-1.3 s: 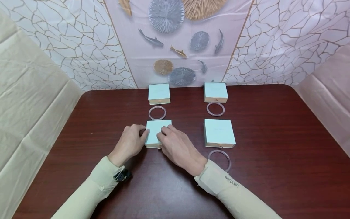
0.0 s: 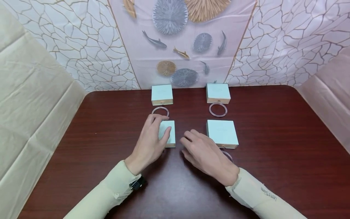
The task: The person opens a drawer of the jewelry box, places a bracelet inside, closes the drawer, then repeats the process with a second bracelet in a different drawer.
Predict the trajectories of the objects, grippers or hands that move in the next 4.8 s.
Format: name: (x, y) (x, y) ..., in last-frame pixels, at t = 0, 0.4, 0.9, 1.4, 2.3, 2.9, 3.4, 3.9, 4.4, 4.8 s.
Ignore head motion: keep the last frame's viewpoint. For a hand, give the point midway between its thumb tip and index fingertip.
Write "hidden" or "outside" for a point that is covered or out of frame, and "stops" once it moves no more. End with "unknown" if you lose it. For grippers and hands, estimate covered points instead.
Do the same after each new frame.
left hand: (173, 123) (191, 129) (203, 128) (207, 127) (213, 128) stops
right hand: (188, 147) (202, 147) (220, 146) (229, 149) stops

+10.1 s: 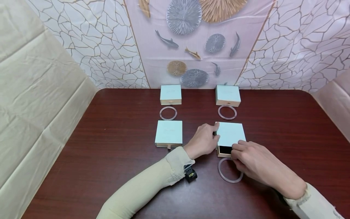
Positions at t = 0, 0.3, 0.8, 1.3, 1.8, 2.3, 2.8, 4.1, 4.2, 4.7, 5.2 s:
right hand: (239, 159) (240, 160) (240, 160) (240, 161) (240, 162) (241, 163) (241, 163) (242, 166) stops

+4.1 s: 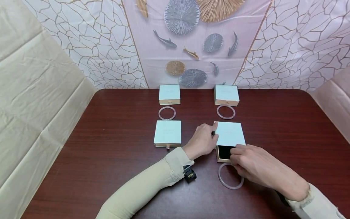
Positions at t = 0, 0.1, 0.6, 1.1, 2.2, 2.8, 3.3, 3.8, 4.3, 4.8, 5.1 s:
right hand: (241, 165) (241, 165) (242, 166) (241, 167) (241, 168) (242, 168) (243, 169) (237, 176) (239, 188) stops

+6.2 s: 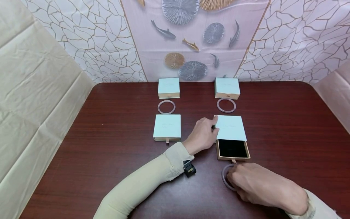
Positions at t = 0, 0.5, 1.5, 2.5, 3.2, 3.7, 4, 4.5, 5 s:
pale lilac bangle bracelet: (235, 177) (233, 177) (233, 175) (234, 173) (235, 169) (237, 164) (238, 162) (241, 159) (243, 158)
right hand: (242, 188) (241, 187) (239, 185) (241, 185) (242, 182) (243, 177) (246, 175) (248, 171) (250, 170)

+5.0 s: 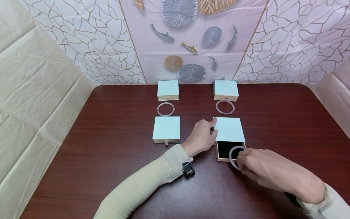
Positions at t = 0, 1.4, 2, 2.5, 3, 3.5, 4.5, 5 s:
pale lilac bangle bracelet: (241, 159) (246, 155) (242, 156) (239, 155) (236, 154) (234, 152) (232, 149) (231, 147)
right hand: (248, 171) (253, 166) (250, 167) (247, 167) (243, 166) (241, 164) (240, 160) (239, 157)

